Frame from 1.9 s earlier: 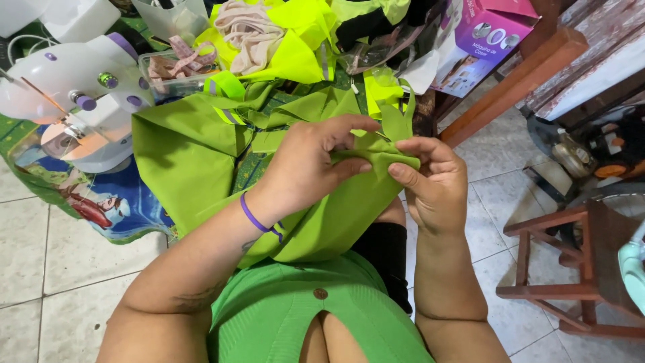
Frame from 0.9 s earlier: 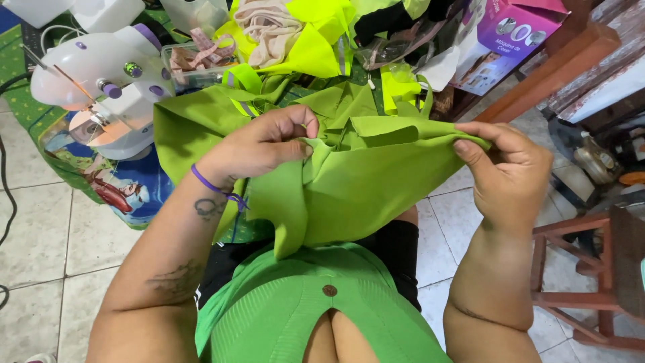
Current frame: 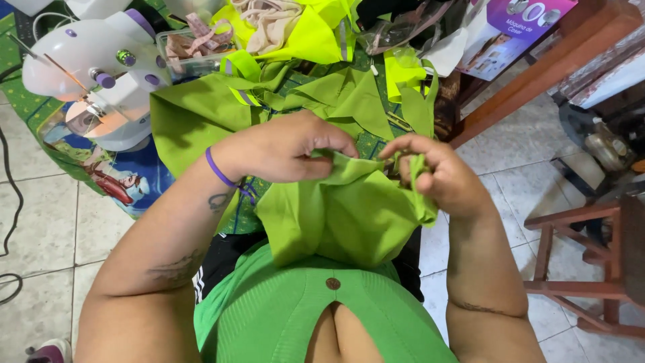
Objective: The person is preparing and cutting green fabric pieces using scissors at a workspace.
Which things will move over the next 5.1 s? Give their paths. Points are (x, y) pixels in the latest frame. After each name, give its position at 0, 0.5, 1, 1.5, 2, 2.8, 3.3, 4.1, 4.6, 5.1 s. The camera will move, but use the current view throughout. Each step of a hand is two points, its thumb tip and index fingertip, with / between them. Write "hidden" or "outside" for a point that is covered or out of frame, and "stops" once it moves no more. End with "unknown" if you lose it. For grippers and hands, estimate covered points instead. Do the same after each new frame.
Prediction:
green fabric piece with center seam: (338, 212) (348, 199) (372, 200) (371, 200) (366, 194) (369, 182) (401, 172) (324, 138) stops
left hand: (333, 160)/(356, 164) (343, 135)/(367, 126) (344, 184)/(363, 173) (355, 177)/(352, 209) (346, 160)/(350, 163) (329, 124)/(307, 47) (324, 136)/(303, 70) (287, 136)/(280, 114) (301, 198)/(298, 200) (277, 194)/(278, 197)
right hand: (426, 184)/(385, 154) (380, 192)/(372, 195) (387, 200)/(369, 161) (380, 211)/(367, 161) (396, 193)/(392, 154) (482, 149)/(489, 132) (559, 118)/(559, 101) (371, 141)/(383, 117) (375, 198)/(371, 164) (377, 179)/(383, 168)

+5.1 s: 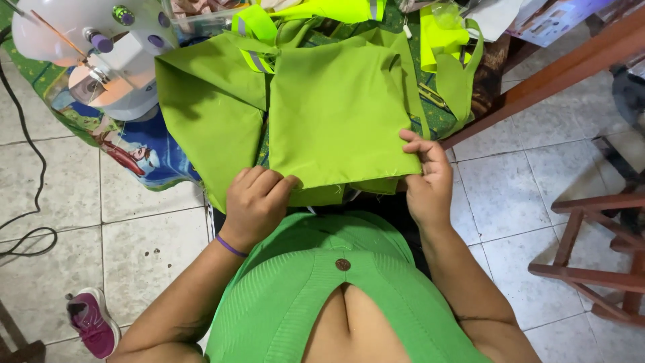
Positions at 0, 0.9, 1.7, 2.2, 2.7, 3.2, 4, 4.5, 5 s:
green fabric piece with center seam: (341, 121) (337, 122) (337, 117) (408, 68) (367, 94) (353, 97) stops
left hand: (291, 178)/(292, 181) (295, 181)/(312, 166) (315, 178)/(322, 157) (345, 65)/(376, 36) outside (337, 91)/(332, 75) (352, 130)/(351, 128) (358, 131)/(352, 131) (300, 115)/(284, 98)
right hand: (402, 164)/(409, 152) (385, 174)/(375, 166) (372, 169)/(373, 165) (483, 45)/(464, 47) outside (368, 114)/(389, 103) (391, 85)/(393, 94) (358, 92)/(358, 95) (354, 157)/(371, 131)

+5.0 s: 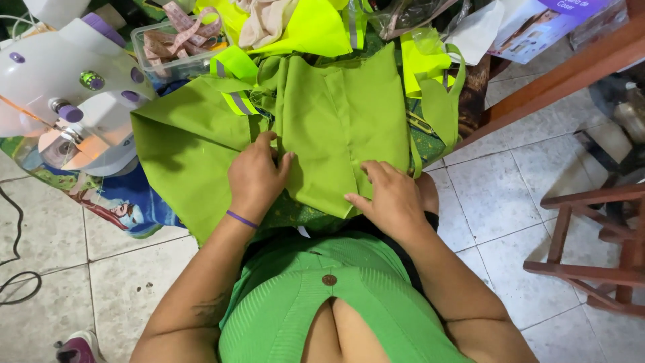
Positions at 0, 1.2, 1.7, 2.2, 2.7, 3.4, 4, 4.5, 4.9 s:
left hand: (290, 156)/(272, 139) (315, 108)/(314, 90) (354, 148)/(334, 109) stops
right hand: (349, 195)/(364, 167) (404, 201)/(411, 179) (377, 193)/(391, 180) (394, 163)/(406, 162) (382, 175)/(385, 152) (385, 175)/(394, 171) (398, 189)/(409, 188) (403, 200)/(403, 196) (407, 190)/(411, 185)

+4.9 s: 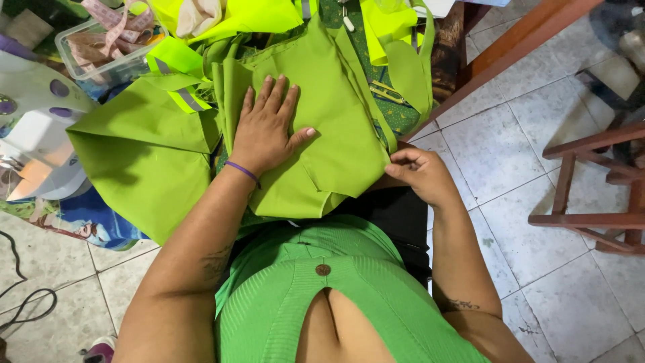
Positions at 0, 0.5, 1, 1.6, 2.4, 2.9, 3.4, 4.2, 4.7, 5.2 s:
green fabric piece with center seam: (305, 121) (309, 124) (306, 122) (300, 126) (296, 123) (298, 127) (292, 129) (297, 122) stops
left hand: (318, 131)/(296, 89) (320, 134)/(308, 88) (303, 115)/(284, 77) (295, 112)/(282, 79) (227, 91)/(229, 52) (210, 77)/(213, 70) (195, 78)/(200, 78) (206, 78)/(208, 77) (211, 80)/(215, 77) (214, 82)/(221, 79)
right hand: (383, 167)/(388, 160) (351, 116)/(367, 112) (326, 106)/(344, 73) (281, 86)/(316, 49) (320, 167)/(331, 170) (309, 210)/(324, 222) (296, 217)/(311, 218) (324, 174)/(337, 167) (324, 173)/(331, 180) (285, 235)/(280, 199)

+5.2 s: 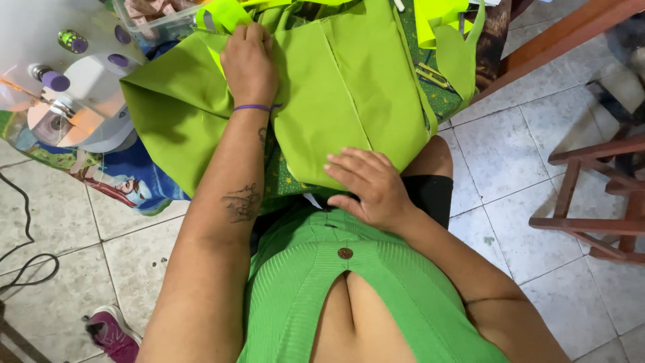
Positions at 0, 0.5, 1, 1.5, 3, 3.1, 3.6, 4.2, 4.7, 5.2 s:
green fabric piece with center seam: (348, 96) (345, 104) (343, 105) (343, 110) (342, 115) (342, 114) (343, 111) (342, 102) (340, 103) (340, 98)
left hand: (259, 47)/(267, 45) (267, 29)/(251, 13) (293, 194)/(291, 184) (325, 201)/(320, 213) (333, 211)/(334, 201) (333, 209)/(331, 213) (327, 204)/(330, 206) (321, 192)/(325, 199) stops
right hand: (327, 203)/(325, 167) (292, 102)/(293, 53) (291, 97)/(293, 56) (290, 100)/(291, 55) (288, 102)/(290, 55) (288, 102)/(291, 55) (288, 101)/(291, 55) (272, 146)/(271, 97) (250, 123)/(260, 75) (241, 94)/(251, 55)

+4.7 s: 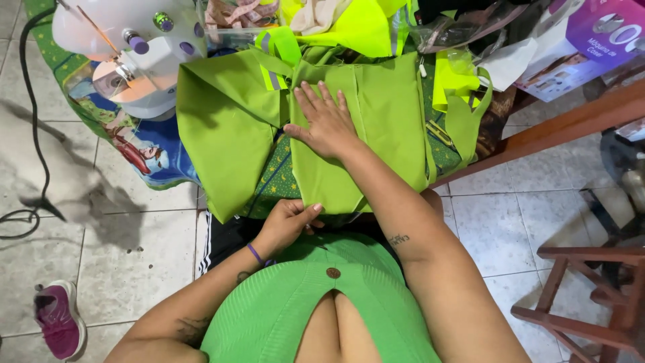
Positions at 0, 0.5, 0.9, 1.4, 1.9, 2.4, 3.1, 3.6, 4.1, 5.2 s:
green fabric piece with center seam: (358, 133) (359, 129) (360, 133) (358, 130) (357, 133) (359, 132) (363, 131) (435, 107) (434, 120) (363, 143)
left hand: (320, 206)/(322, 213) (317, 209)/(318, 215) (294, 199)/(293, 191) (352, 171)/(358, 145) (365, 186)/(358, 145) (361, 185)/(361, 145) (427, 145)/(427, 132) (491, 28)/(475, 2) unknown
right hand: (278, 126)/(297, 93) (278, 100)/(294, 76) (378, 94)/(388, 75) (422, 172)/(431, 169) (411, 185)/(416, 188) (418, 187)/(434, 188) (380, 197)/(406, 176) (485, 146)/(506, 137) (564, 53)/(614, 41) (350, 155)/(359, 160)

